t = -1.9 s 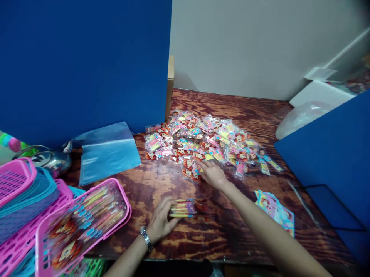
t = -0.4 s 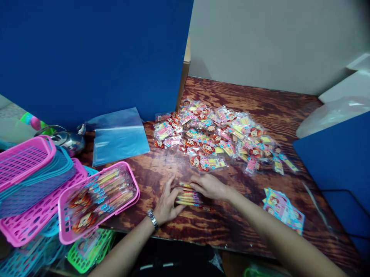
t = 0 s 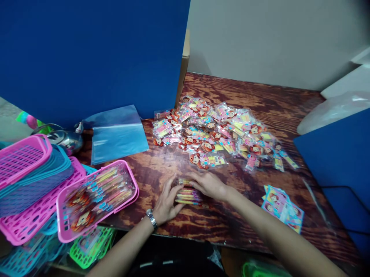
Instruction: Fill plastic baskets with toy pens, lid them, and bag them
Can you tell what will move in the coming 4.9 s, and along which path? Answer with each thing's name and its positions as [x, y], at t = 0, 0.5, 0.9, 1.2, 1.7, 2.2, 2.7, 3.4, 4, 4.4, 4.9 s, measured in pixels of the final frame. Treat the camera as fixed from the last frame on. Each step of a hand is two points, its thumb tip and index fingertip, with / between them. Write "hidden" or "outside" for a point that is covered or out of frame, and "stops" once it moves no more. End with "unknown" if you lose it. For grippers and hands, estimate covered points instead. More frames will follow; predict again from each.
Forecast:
right hand: [190, 183]/[185, 176] [193, 184]/[184, 174] [193, 190]/[185, 177] [192, 189]/[185, 177] [192, 190]/[184, 178] [194, 184]/[188, 181] [196, 182]/[191, 184] [192, 193]/[189, 185] [195, 190]/[189, 188] [194, 195]/[190, 189] [194, 193]/[190, 191]

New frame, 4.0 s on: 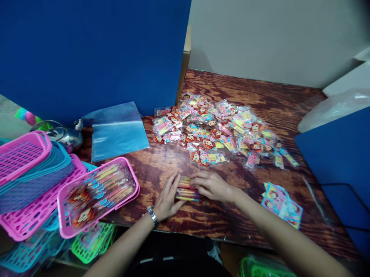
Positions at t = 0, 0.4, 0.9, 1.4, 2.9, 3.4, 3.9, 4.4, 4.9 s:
bunch of wrapped toy pens: [191, 189] [191, 190] [191, 191] [191, 191] [190, 197] [191, 199] [191, 199] [189, 201] [188, 202]
left hand: [184, 199]/[180, 176] [184, 198]/[180, 176] [177, 198]/[188, 192] [179, 204]/[186, 200] [183, 216]/[188, 213] [182, 214]/[186, 212] [180, 214]/[185, 212] [173, 212]/[177, 211] [172, 215]/[178, 214]
right hand: [195, 187]/[190, 185] [194, 192]/[190, 186] [194, 190]/[191, 188] [193, 188]/[196, 190] [192, 199]/[192, 195] [196, 197]/[189, 195] [194, 200]/[194, 199] [193, 204]/[195, 203] [193, 203]/[194, 205]

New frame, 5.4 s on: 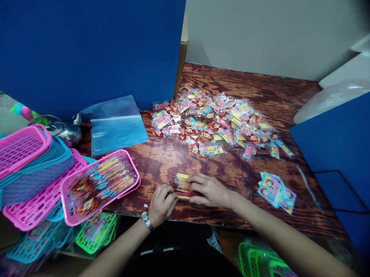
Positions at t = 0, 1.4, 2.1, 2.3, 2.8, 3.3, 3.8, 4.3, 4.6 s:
bunch of wrapped toy pens: [188, 187] [191, 184] [189, 184] [187, 183] [181, 180] [182, 175] [181, 176] [183, 174] [152, 168]
wrapped toy pen: hidden [191, 150] [187, 170] hidden hidden hidden hidden hidden hidden
left hand: [175, 198]/[178, 195] [180, 190]/[182, 177] [180, 190]/[176, 170] [182, 190]/[171, 165] [180, 189]/[170, 163] [182, 187]/[170, 160] [183, 186]/[170, 160] [180, 196]/[171, 164] [83, 220]/[69, 210]
right hand: [190, 200]/[189, 191] [195, 155]/[184, 153] [185, 172]/[182, 170] [189, 193]/[179, 171] [187, 188]/[177, 169] [186, 185]/[177, 164] [186, 185]/[178, 164] [189, 181]/[178, 165] [155, 181]/[139, 154]

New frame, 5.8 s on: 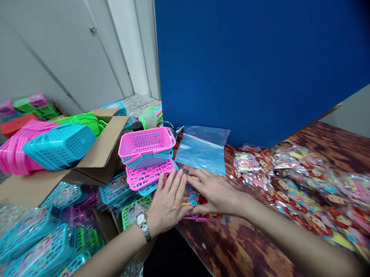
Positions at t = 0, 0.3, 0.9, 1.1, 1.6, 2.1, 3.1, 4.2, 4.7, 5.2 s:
stack of pink and blue baskets: [147, 148] [147, 148] [147, 148] [147, 148] [147, 148] [147, 148] [147, 148] [148, 147] [159, 153] [201, 147]
left hand: [191, 205]/[187, 177] [193, 206]/[189, 178] [193, 204]/[195, 181] [195, 205]/[191, 179] [195, 205]/[190, 176] [193, 209]/[187, 175] [190, 209]/[192, 183] stops

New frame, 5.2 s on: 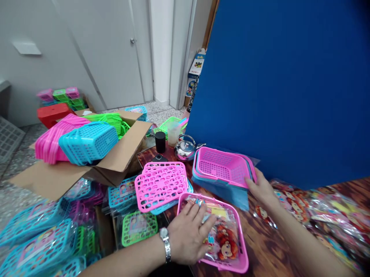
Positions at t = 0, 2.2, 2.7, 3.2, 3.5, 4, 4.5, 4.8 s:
pink basket of toy pens: [212, 232] hidden hidden hidden [237, 276] outside outside outside
pink perforated lid: [164, 183] [232, 260] [230, 258] [228, 258] [231, 260] [231, 261] [235, 263] [236, 264]
right hand: [244, 174]/[253, 164] [249, 241]/[244, 237] [246, 238]/[244, 230] [239, 235]/[236, 219] [237, 234]/[235, 223] [236, 233]/[236, 225] [237, 244]/[224, 234] [230, 268]/[225, 234]

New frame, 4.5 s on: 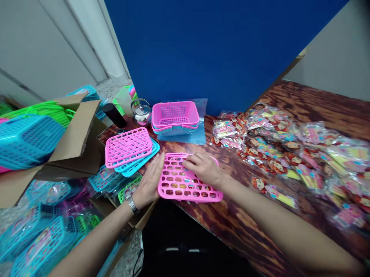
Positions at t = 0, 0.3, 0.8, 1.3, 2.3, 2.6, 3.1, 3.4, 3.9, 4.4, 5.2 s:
pink basket of toy pens: [190, 182] [191, 183] [189, 182] [189, 182] [189, 180] [189, 179] [189, 179] [190, 179] [191, 179] [192, 176] [192, 174]
left hand: [171, 185]/[166, 157] [169, 183]/[172, 160] [169, 184]/[172, 161] [167, 184]/[169, 157] [190, 194]/[195, 175] [193, 197]/[198, 175] [196, 201]/[200, 177] [195, 198]/[200, 176] [195, 201]/[199, 172] [196, 198]/[194, 160] [198, 197]/[196, 160]
right hand: [188, 165]/[182, 164] [182, 180]/[180, 163] [182, 184]/[181, 159] [181, 182]/[182, 156] [190, 177]/[184, 153] [192, 169]/[184, 152] [189, 155]/[184, 152] [186, 152]/[185, 154] [185, 154]/[186, 158] [185, 153]/[189, 157] [199, 158]/[195, 147]

